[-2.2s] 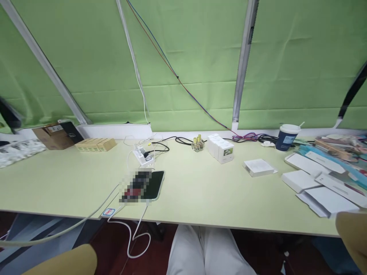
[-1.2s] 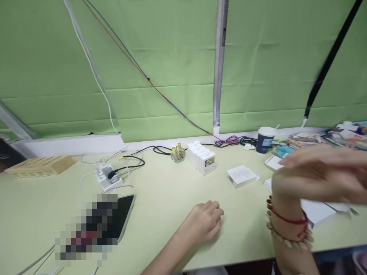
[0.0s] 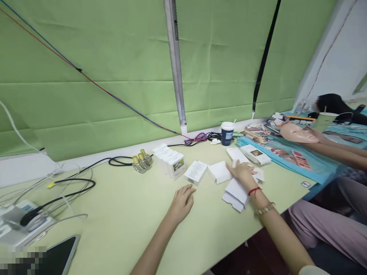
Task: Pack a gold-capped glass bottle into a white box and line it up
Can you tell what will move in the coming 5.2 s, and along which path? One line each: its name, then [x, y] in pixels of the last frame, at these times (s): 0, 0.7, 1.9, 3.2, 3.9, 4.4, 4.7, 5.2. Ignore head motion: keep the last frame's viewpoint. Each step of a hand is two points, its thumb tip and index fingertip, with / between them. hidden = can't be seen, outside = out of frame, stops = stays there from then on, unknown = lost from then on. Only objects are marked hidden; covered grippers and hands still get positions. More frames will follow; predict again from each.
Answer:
white box with printed text and gold picture: [196, 172] [196, 172] [196, 172] [196, 172] [196, 172] [196, 172] [193, 172] [192, 192]
white folded cardboard insert: [236, 194] [236, 194] [177, 192] [171, 211] [159, 204] [172, 209] [206, 164] [206, 165]
plain white cardboard tray: [220, 172] [211, 173] stops
white box with red picture: [256, 173] [235, 168] stops
white box with gold picture: [255, 154] [255, 154] [239, 155] stops
left hand: [191, 197]/[196, 191] [204, 212]/[211, 200] [177, 201]/[171, 191] [166, 196]/[167, 188] [151, 195]/[162, 193] [173, 189]/[181, 190] [192, 184]/[193, 174] [190, 204]/[186, 190]
right hand: [227, 163]/[240, 161] [244, 156]/[253, 150] [200, 174]/[197, 169] [177, 192]/[175, 184] [175, 213]/[167, 186] [176, 206]/[172, 189] [200, 168]/[203, 165] [199, 163]/[205, 160]

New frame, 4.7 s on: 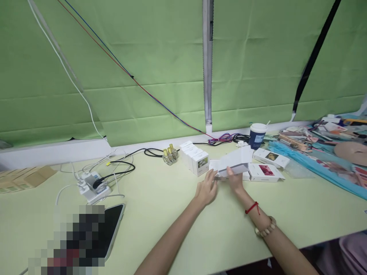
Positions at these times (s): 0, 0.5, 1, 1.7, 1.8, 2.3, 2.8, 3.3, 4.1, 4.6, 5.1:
white box with printed text and gold picture: [217, 170] [214, 189] [209, 197] [203, 189] [202, 188] [204, 190] [203, 186] [203, 180] [200, 183] [207, 179] [207, 179]
white folded cardboard insert: [235, 161] [235, 162] [231, 165] [223, 173] [221, 173] [219, 173] [221, 171] [224, 169] [221, 172] stops
left hand: [217, 181]/[218, 171] [213, 199]/[210, 185] [213, 203]/[203, 182] [201, 191]/[198, 177] [206, 194]/[198, 179] [211, 203]/[198, 178] [203, 198]/[196, 176] [203, 195]/[205, 183] [199, 193]/[203, 183] [205, 198]/[206, 190] [206, 195]/[204, 196]
right hand: [226, 166]/[229, 164] [226, 161]/[231, 159] [219, 168]/[235, 159] [216, 173]/[223, 164] [214, 173]/[221, 164] [209, 173]/[224, 161] unknown

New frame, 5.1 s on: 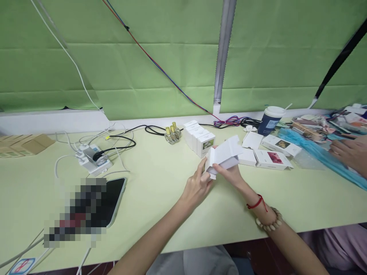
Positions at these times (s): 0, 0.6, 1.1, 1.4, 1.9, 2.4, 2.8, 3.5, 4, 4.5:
white box with printed text and gold picture: [213, 161] [202, 169] [206, 174] [202, 172] [193, 167] [175, 160] [162, 154] [156, 151] [167, 158] [177, 159]
left hand: [210, 177]/[207, 177] [196, 165]/[185, 152] [198, 165]/[200, 161] [191, 162]/[196, 161] [177, 157]/[181, 161] unknown
right hand: [213, 163]/[218, 150] [205, 171]/[218, 144] [204, 169]/[207, 163] [204, 170]/[207, 158] [187, 163]/[192, 157] [154, 170]/[161, 153] [144, 178]/[153, 155] [154, 165]/[156, 154] [163, 162]/[167, 149] [166, 162]/[169, 153]

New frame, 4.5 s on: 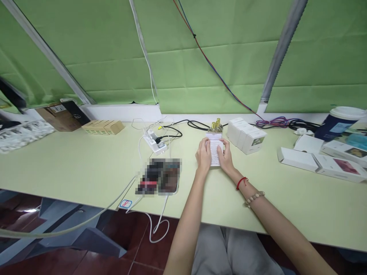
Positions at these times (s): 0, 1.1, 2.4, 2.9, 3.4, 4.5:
white box with printed text and gold picture: [214, 150] [225, 141] [236, 137] [224, 141] [224, 141] [214, 149]
left hand: [207, 142]/[209, 140] [210, 152]/[210, 146] [224, 167]/[230, 163] unknown
right hand: [218, 147]/[219, 140] [227, 146]/[238, 135] [248, 140]/[254, 128] unknown

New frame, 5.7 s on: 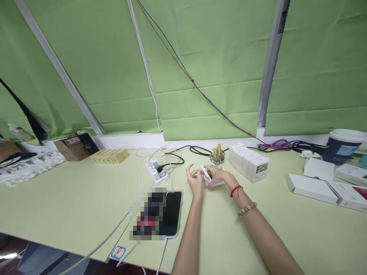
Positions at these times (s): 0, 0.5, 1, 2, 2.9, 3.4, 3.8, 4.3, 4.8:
white box with printed text and gold picture: [211, 176] [208, 179] [202, 175] [207, 171] [207, 170] [212, 172] [213, 172] stops
gold-capped glass bottle: hidden hidden hidden [219, 155] [223, 159] [212, 157] [216, 155] [214, 163] [215, 164]
left hand: [198, 171]/[192, 166] [195, 166]/[204, 167] [189, 166]/[197, 169] [206, 167]/[200, 166] [205, 168]/[201, 168] [211, 170]/[207, 168] [210, 170]/[209, 166] [212, 171]/[208, 168] [213, 171]/[209, 168]
right hand: [210, 189]/[203, 167] [206, 166]/[203, 155] [212, 167]/[214, 155] [216, 166]/[218, 166] [223, 156]/[223, 152] [213, 156]/[211, 152] [217, 154]/[216, 150] [213, 163]/[207, 156] [213, 165]/[211, 159]

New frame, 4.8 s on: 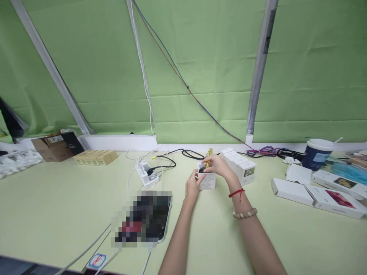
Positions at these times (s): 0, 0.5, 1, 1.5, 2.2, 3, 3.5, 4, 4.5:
left hand: [204, 175]/[200, 172] [206, 176]/[202, 175] [209, 176]/[203, 175] [205, 174]/[201, 171] [208, 176]/[202, 172] [200, 172]/[198, 166] [198, 169]/[198, 164] [196, 168]/[198, 168] [199, 170]/[200, 168]
right hand: [204, 169]/[202, 163] [205, 167]/[205, 165] [209, 172]/[208, 170] [211, 170]/[210, 167] [209, 172]/[209, 170] [210, 167]/[206, 164] [211, 166]/[206, 163] [212, 170]/[210, 168] [213, 169]/[212, 165]

